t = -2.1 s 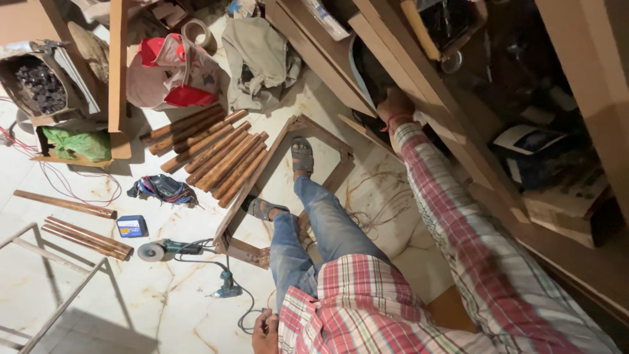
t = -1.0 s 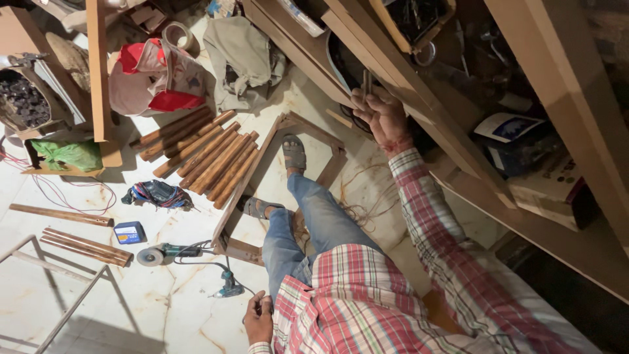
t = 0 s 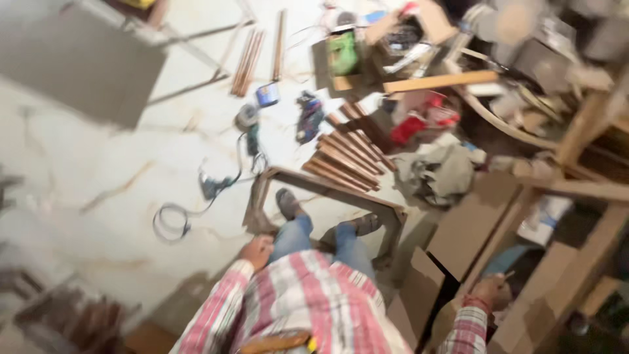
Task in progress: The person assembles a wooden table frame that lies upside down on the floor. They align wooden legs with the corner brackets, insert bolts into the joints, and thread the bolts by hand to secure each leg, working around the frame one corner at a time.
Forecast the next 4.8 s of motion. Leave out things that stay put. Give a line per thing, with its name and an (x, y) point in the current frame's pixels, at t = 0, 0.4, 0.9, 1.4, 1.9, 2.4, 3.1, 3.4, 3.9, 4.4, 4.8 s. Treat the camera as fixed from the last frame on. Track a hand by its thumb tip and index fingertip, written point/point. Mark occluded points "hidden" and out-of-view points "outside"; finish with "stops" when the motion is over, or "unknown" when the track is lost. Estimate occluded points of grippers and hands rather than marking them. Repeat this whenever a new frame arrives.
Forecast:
dark metal bolt: (507, 276) (385, 212) (233, 132) (84, 53) outside outside outside outside outside outside outside
left hand: (276, 241)/(278, 236) (228, 240)/(226, 236) (189, 224)/(190, 220) (90, 141)/(96, 143) outside outside outside outside outside outside outside
right hand: (492, 266)/(485, 268) (338, 180)/(337, 178) (194, 144)/(199, 143) (78, 55)/(87, 59) outside outside outside outside outside outside outside

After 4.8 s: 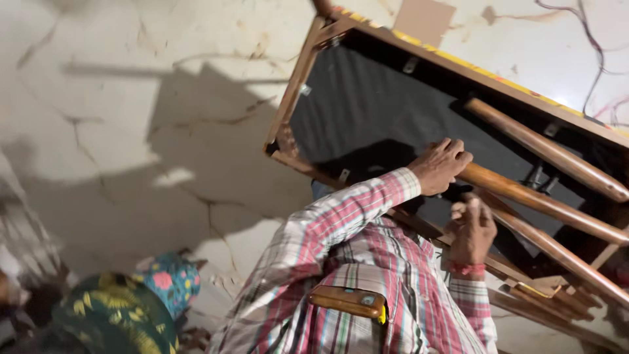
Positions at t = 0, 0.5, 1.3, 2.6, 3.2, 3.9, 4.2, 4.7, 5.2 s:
tapered wooden table leg: (541, 204) (270, 148) (255, 203) (390, 149) (442, 127) stops
tapered wooden table leg: (555, 251) (555, 251) (555, 251) (555, 251) (509, 233) (382, 254) (344, 184) (242, 186) (156, 192)
left hand: (454, 177)/(465, 158) (362, 188)/(354, 173) (260, 205)/(282, 194) (358, 133)/(367, 132) (414, 122)/(416, 129) (374, 296)/(415, 245) (291, 211)/(300, 183) (242, 194)/(234, 172) (201, 182)/(177, 172)
right hand: (473, 198)/(469, 194) (363, 202)/(375, 156) (276, 231)/(272, 196) (451, 187)/(471, 171) (475, 232)/(500, 204) (364, 265)/(381, 210) (338, 206)/(371, 165) (329, 186)/(336, 151) (436, 196)/(453, 178)

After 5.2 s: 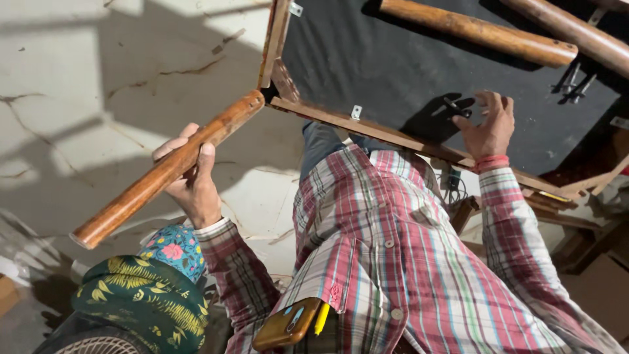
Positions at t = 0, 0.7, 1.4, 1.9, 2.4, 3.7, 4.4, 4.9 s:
dark metal bolt: (456, 107) (383, 100) (323, 94) (314, 100) (305, 97) hidden hidden hidden
tapered wooden table leg: (169, 169) (214, 142) (245, 170) (235, 168) (183, 137) (184, 129) (249, 145) (246, 149)
left hand: (210, 147)/(180, 141) (270, 115)/(250, 98) (295, 125)/(285, 105) (297, 130)/(288, 113) (268, 116)/(258, 107) (250, 121)/(238, 110) (292, 122)/(279, 105) (295, 119)/(279, 101)
right hand: (458, 118)/(476, 95) (380, 107)/(381, 98) (341, 103)/(328, 93) (318, 107)/(321, 97) (312, 98)/(308, 94) (314, 93)/(314, 92) (318, 87)/(317, 87) (314, 80)/(323, 91)

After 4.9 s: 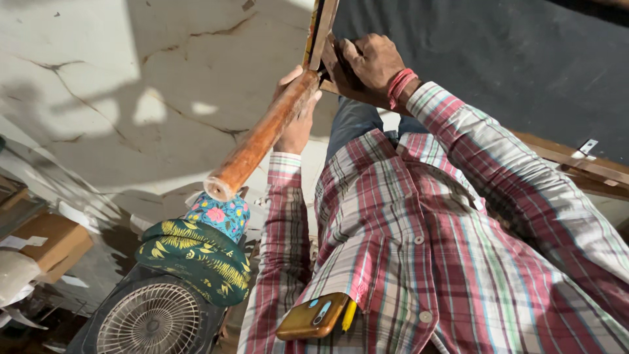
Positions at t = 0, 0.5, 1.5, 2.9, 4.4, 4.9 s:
tapered wooden table leg: (265, 134) (265, 133) (287, 156) (296, 161) (300, 144) (264, 141)
left hand: (319, 94)/(302, 74) (318, 92)/(302, 71) (326, 95)/(314, 75) (330, 98)/(324, 84) (328, 91)/(320, 77) (288, 148)/(252, 136)
right hand: (344, 44)/(353, 56) (347, 46)/(350, 58) (372, 68)/(371, 57) (362, 74)/(362, 64) (363, 50)/(366, 58) (354, 52)/(358, 53)

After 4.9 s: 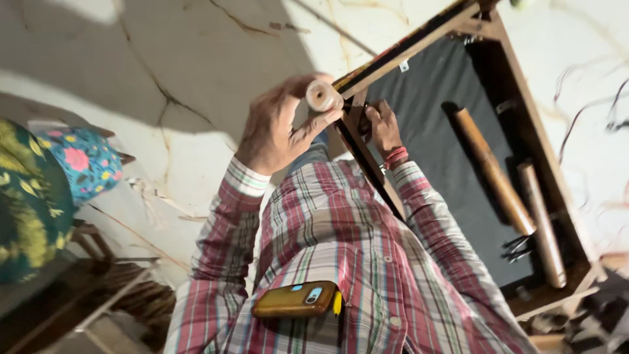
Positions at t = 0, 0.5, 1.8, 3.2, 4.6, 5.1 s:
tapered wooden table leg: (323, 98) (333, 66) (322, 42) (285, 117) (230, 111) (251, 90)
left hand: (334, 119)/(321, 86) (332, 102)/(325, 79) (332, 86)/(319, 61) (318, 117)/(320, 95) (287, 115)/(282, 115) (295, 112)/(290, 88)
right hand: (370, 108)/(368, 112) (363, 81)/(356, 101) (349, 80)/(350, 80) (351, 105)/(344, 107) (331, 105)/(332, 99) (487, 218)/(488, 224)

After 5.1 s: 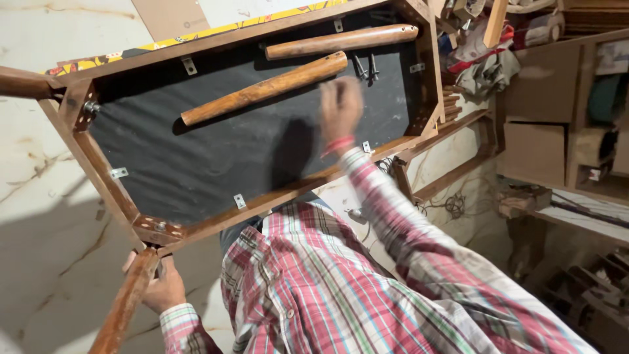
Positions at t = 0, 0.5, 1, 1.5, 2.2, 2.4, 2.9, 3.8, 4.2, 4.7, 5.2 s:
tapered wooden table leg: (125, 303) (117, 352) outside outside (169, 341) (171, 334) (172, 323) (172, 317) (168, 309) (177, 303) (172, 307)
dark metal bolt: (360, 67) (362, 81) hidden hidden hidden hidden hidden hidden hidden hidden hidden
left hand: (166, 250)/(137, 253) (168, 256)/(143, 252) (172, 252)/(143, 247) (178, 244)/(148, 242) (181, 236)/(154, 235) (180, 234)/(154, 233) (174, 228)/(148, 227) (168, 230)/(139, 225) (175, 226)/(148, 226) (173, 228)/(140, 218) (175, 232)/(141, 230)
right hand: (326, 81)/(333, 83) (370, 71)/(366, 79) (197, 207)/(192, 196) (185, 191)/(171, 188) (183, 190)/(199, 189) (183, 182)/(192, 178) (182, 184)/(181, 180) (184, 181)/(178, 181) (188, 179)/(182, 175) (186, 187)/(186, 188) (193, 177)/(186, 174)

